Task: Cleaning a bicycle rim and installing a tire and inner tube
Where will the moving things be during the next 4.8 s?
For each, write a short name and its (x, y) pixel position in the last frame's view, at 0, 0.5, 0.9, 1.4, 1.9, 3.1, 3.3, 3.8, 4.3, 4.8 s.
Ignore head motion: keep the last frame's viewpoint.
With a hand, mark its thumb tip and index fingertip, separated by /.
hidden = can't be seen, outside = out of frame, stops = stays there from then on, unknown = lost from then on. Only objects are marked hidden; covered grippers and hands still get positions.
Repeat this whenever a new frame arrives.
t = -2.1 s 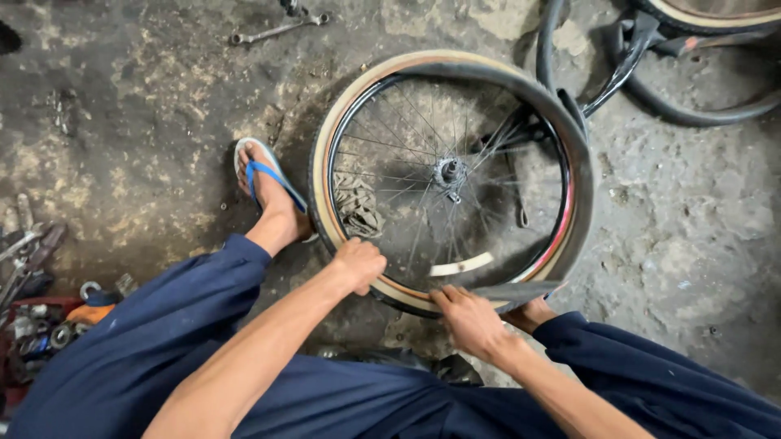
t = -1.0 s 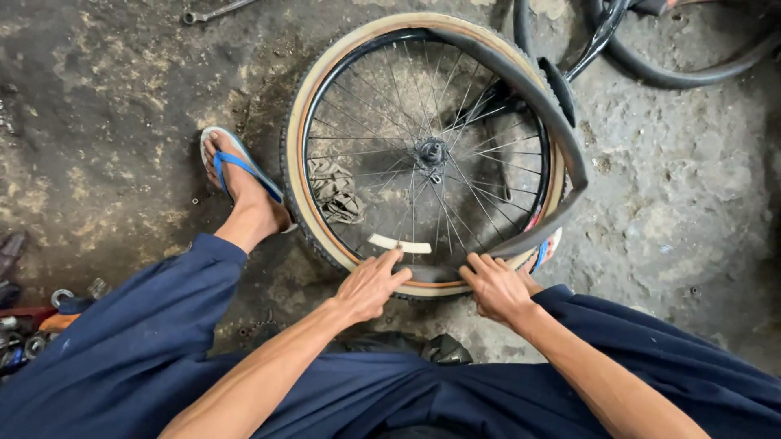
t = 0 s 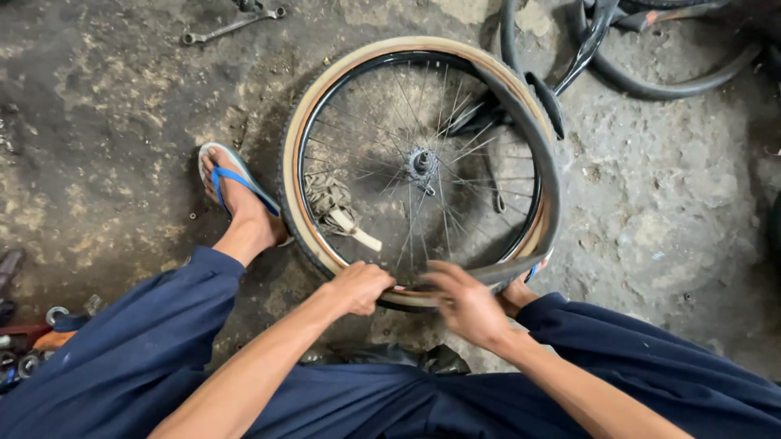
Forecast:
dark gray inner tube: (550, 195) (543, 208) (542, 207) (541, 210) (525, 228) (498, 240) (492, 252) (492, 253) (490, 274) hidden
left hand: (371, 302)/(381, 292) (329, 274)/(339, 263) (327, 272)/(336, 262) (355, 299)/(362, 286) (386, 308)/(399, 280) (339, 283)/(346, 270) (334, 282)/(346, 266) (381, 307)/(389, 288) (369, 301)/(381, 276) (375, 301)/(386, 291)
right hand: (435, 306)/(427, 283) (457, 311)/(448, 279) (451, 304)/(443, 300) (468, 310)/(446, 283) (458, 314)/(450, 276) (468, 303)/(447, 273) (454, 297)/(432, 269) (447, 305)/(433, 286) (441, 299)/(431, 288) (454, 291)/(455, 291)

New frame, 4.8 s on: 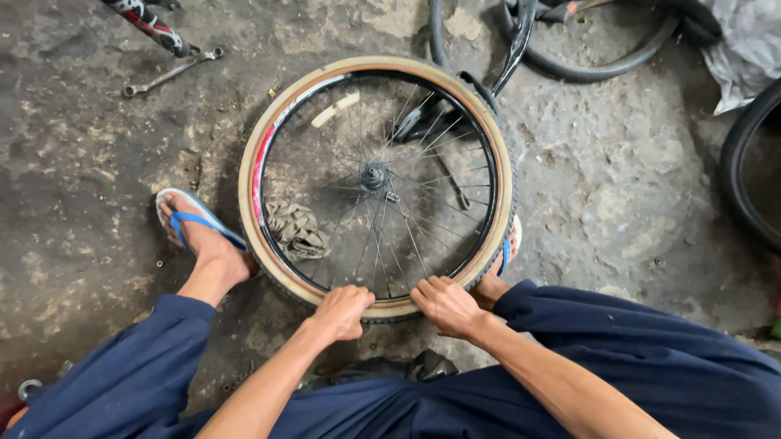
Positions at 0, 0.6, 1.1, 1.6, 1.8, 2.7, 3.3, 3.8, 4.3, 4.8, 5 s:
bicycle wheel with tan-wall tire: (377, 189) (379, 193) (368, 184) (369, 189) (375, 180) (373, 181) (362, 164) (370, 169) (377, 169) (368, 179) (368, 172)
dirty crumpled rag: (294, 229) (294, 229) (294, 229) (294, 229) (294, 229) (294, 229) (294, 229) (294, 229) (351, 343) (338, 322) (338, 322)
left hand: (351, 324)/(361, 312) (347, 322)/(365, 303) (282, 274)/(279, 254) (333, 284)/(325, 296) (352, 280)/(346, 298) (358, 285)/(348, 294) (330, 265)/(324, 272) (266, 273)/(263, 259) (355, 329)/(349, 324) (332, 296)/(337, 306) (360, 277)/(354, 286)
right hand: (420, 301)/(421, 301) (413, 326)/(408, 301) (328, 320)/(329, 296) (395, 262)/(393, 258) (430, 247)/(428, 241) (442, 258)/(454, 272) (429, 245)/(439, 257) (453, 249)/(452, 264) (371, 324)/(365, 322) (455, 267)/(441, 271) (434, 261)/(432, 268)

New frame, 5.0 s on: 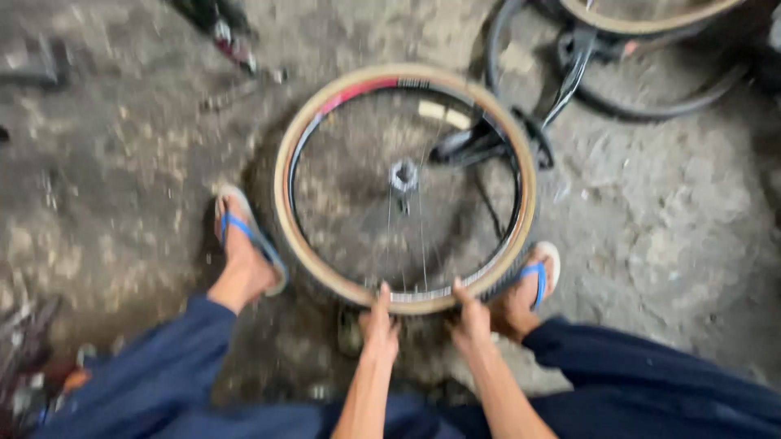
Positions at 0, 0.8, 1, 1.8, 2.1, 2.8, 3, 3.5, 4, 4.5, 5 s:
bicycle wheel with tan-wall tire: (404, 189) (398, 186) (398, 188) (394, 188) (392, 186) (393, 186) (386, 186) (401, 190) stops
left hand: (386, 290)/(378, 299) (373, 285)/(362, 294) (375, 281)/(365, 293) (355, 285)/(354, 297) (353, 280)/(351, 298) (341, 278)/(341, 290) (333, 275)/(334, 288) (322, 275)/(326, 287) (305, 274)/(315, 279) (276, 246)/(293, 253) (270, 189)/(255, 205)
right hand: (460, 282)/(457, 290) (475, 271)/(471, 280) (477, 274)/(467, 282) (497, 254)/(491, 268) (503, 257)/(488, 266) (512, 222)/(518, 238) (514, 223)/(519, 238) (521, 216)/(518, 233) (515, 225)/(534, 248) (525, 213)/(514, 235) (519, 178)/(517, 203)

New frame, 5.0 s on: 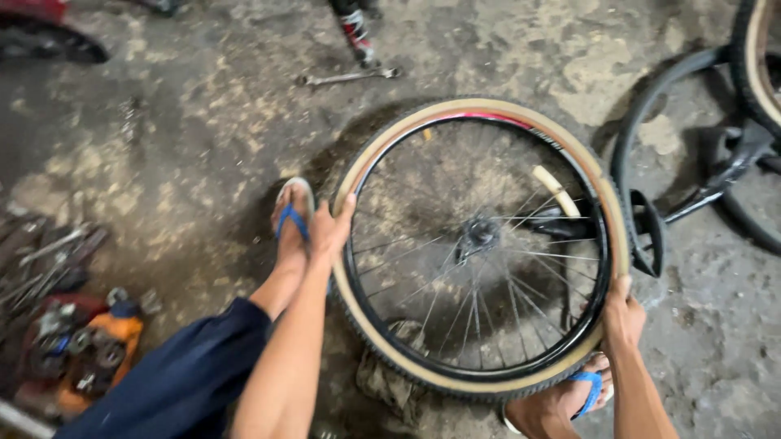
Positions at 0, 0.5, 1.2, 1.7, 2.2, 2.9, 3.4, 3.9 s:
bicycle wheel with tan-wall tire: (478, 246) (474, 249) (477, 258) (476, 244) (475, 229) (489, 228) (492, 230) (481, 211)
thin metal tire lever: (566, 295) (566, 295) (566, 295) (566, 295) (566, 295) (566, 295) (539, 313) (601, 397)
left hand: (350, 200)/(326, 205) (353, 185)/(343, 198) (363, 156)/(350, 168) (344, 226)/(329, 228) (360, 248)/(367, 257) (419, 328)/(411, 334) (430, 333)/(424, 327) (416, 308)/(398, 304)
right hand: (626, 283)/(608, 303) (626, 252)/(616, 272) (628, 227)/(617, 258) (611, 283)/(593, 308) (591, 321)/(564, 320) (544, 355)/(570, 338) (523, 344)/(539, 333) (586, 389)/(578, 394)

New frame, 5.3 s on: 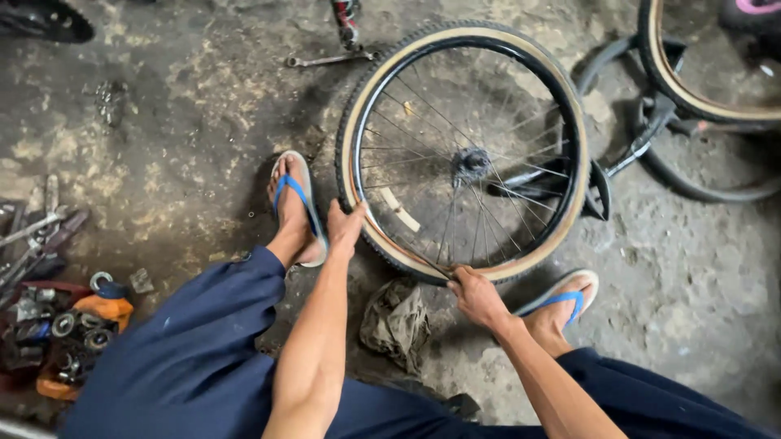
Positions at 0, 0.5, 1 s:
bicycle wheel with tan-wall tire: (463, 154) (456, 146) (472, 139)
thin metal tire lever: (431, 263) (429, 253) (404, 255)
left hand: (366, 202)/(342, 199) (364, 210)/(335, 206) (399, 300)/(401, 302)
right hand: (449, 284)/(454, 281) (450, 276)/(450, 266) (418, 287)/(415, 282)

